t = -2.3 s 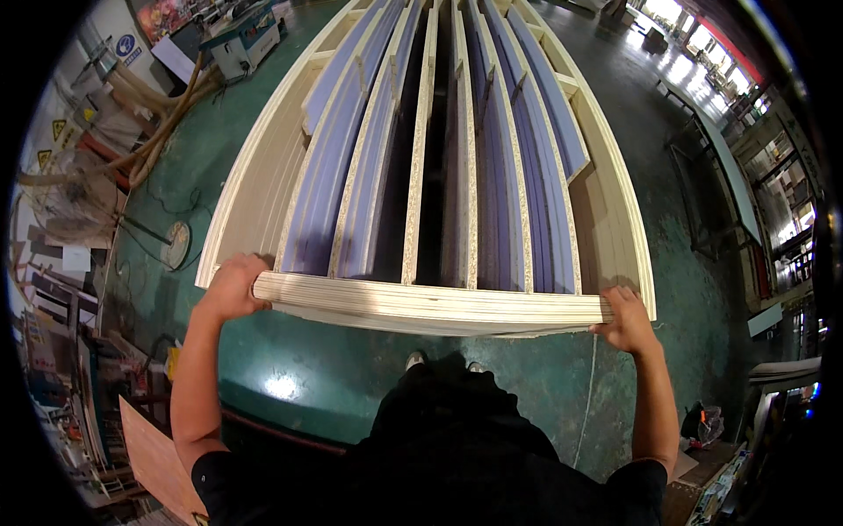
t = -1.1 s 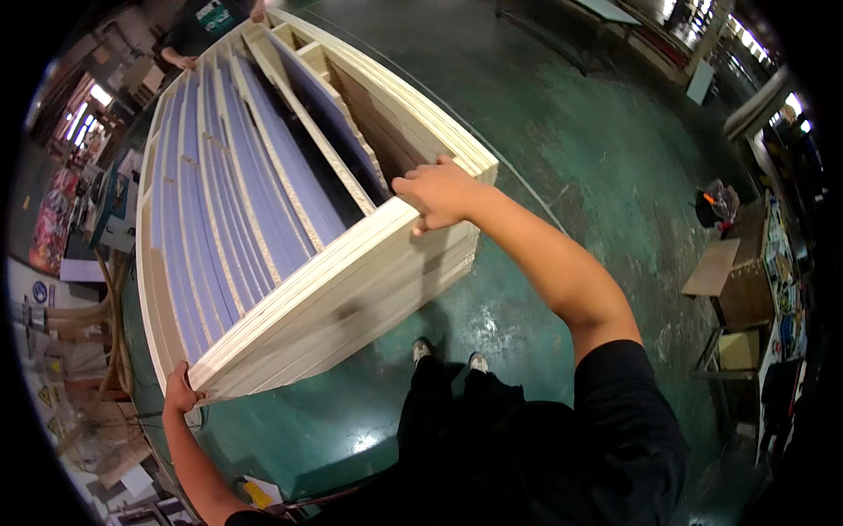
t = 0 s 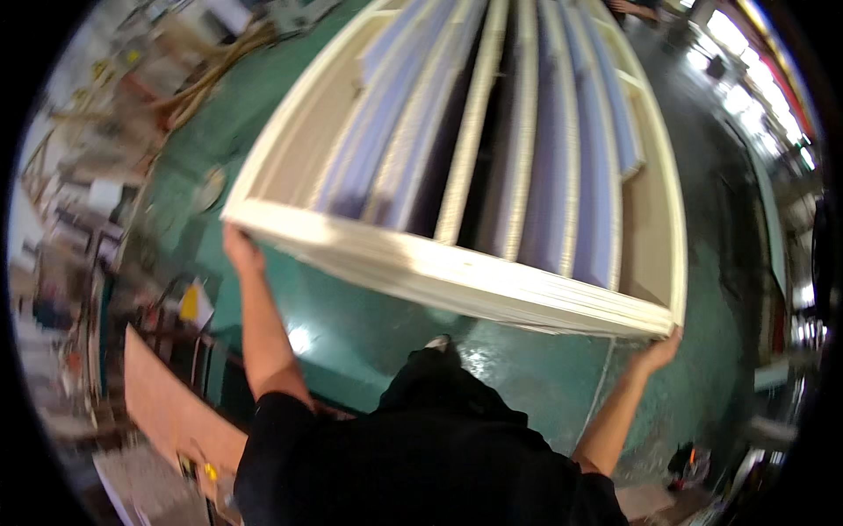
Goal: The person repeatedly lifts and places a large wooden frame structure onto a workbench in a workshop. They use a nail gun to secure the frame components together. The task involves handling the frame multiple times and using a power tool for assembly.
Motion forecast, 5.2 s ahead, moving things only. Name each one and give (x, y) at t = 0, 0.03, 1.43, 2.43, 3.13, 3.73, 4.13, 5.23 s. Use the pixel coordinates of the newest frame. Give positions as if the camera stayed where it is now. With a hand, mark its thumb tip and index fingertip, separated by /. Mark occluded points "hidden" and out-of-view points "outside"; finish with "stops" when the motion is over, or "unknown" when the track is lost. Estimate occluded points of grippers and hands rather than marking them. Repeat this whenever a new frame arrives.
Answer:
left hand: (218, 225)/(224, 215) (220, 227)/(225, 216) (575, 488)/(572, 478) outside outside unknown
right hand: (675, 321)/(666, 309) (675, 322)/(667, 310) outside outside outside unknown

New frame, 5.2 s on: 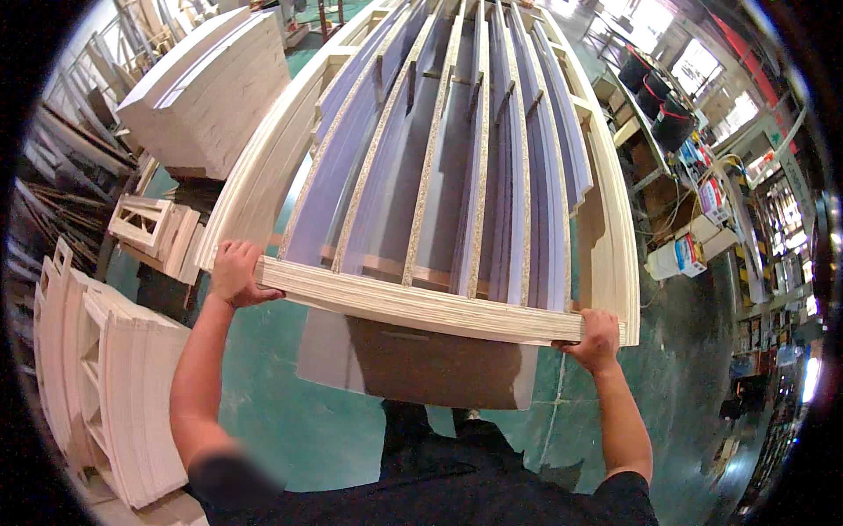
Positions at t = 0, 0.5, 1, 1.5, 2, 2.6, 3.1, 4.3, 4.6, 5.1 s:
large slatted wooden frame: (445, 131) (449, 137) (485, 117) (536, 98) (586, 102) (588, 66) (578, 36) outside outside outside
left hand: (283, 296)/(257, 256) (278, 299)/(248, 259) (310, 274)/(276, 239) (441, 230)/(410, 192) (530, 170)/(501, 136) (555, 101)/(539, 79) (547, 52)/(532, 35) outside outside outside
right hand: (549, 346)/(581, 316) (560, 346)/(593, 315) (610, 318)/(638, 292) (660, 270)/(675, 253) (685, 230)/(696, 213) (669, 161)/(678, 153) (647, 102)/(655, 101) (579, 24)/(587, 23) (564, 10)/(572, 10) outside

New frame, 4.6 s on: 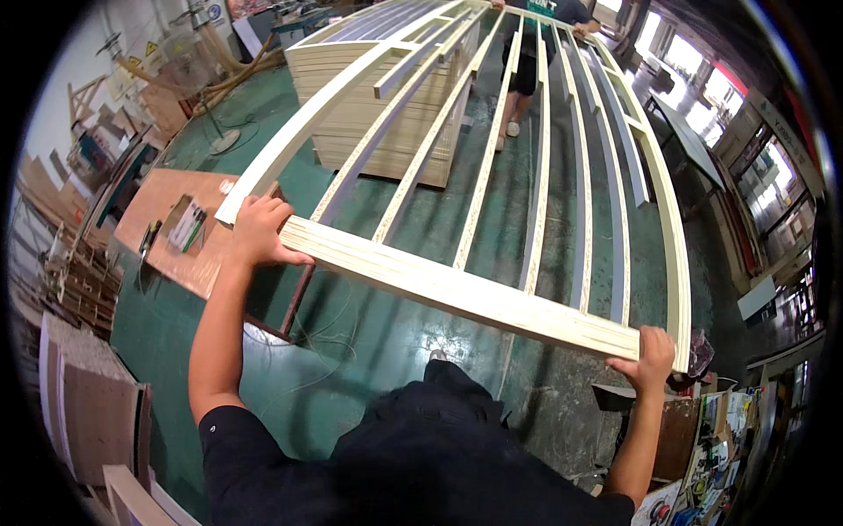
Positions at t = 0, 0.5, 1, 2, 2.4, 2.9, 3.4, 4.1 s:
large slatted wooden frame: (503, 125) (459, 37) (442, 13) (414, 6) (413, 7) (411, 7) (405, 6) (388, 16)
left hand: (311, 265)/(287, 219) (344, 118)/(330, 97) (357, 66)/(348, 53) (340, 58)/(333, 46) (337, 60)/(330, 50) (338, 63)/(331, 54) (332, 64)/(330, 55) (337, 58)/(332, 46)
right hand: (605, 361)/(643, 333) (561, 183)/(591, 170) (521, 102)/(546, 94) (484, 73)/(503, 64) (479, 72)/(499, 64) (476, 71)/(496, 64) (482, 76)/(493, 65) (482, 76)/(488, 66)

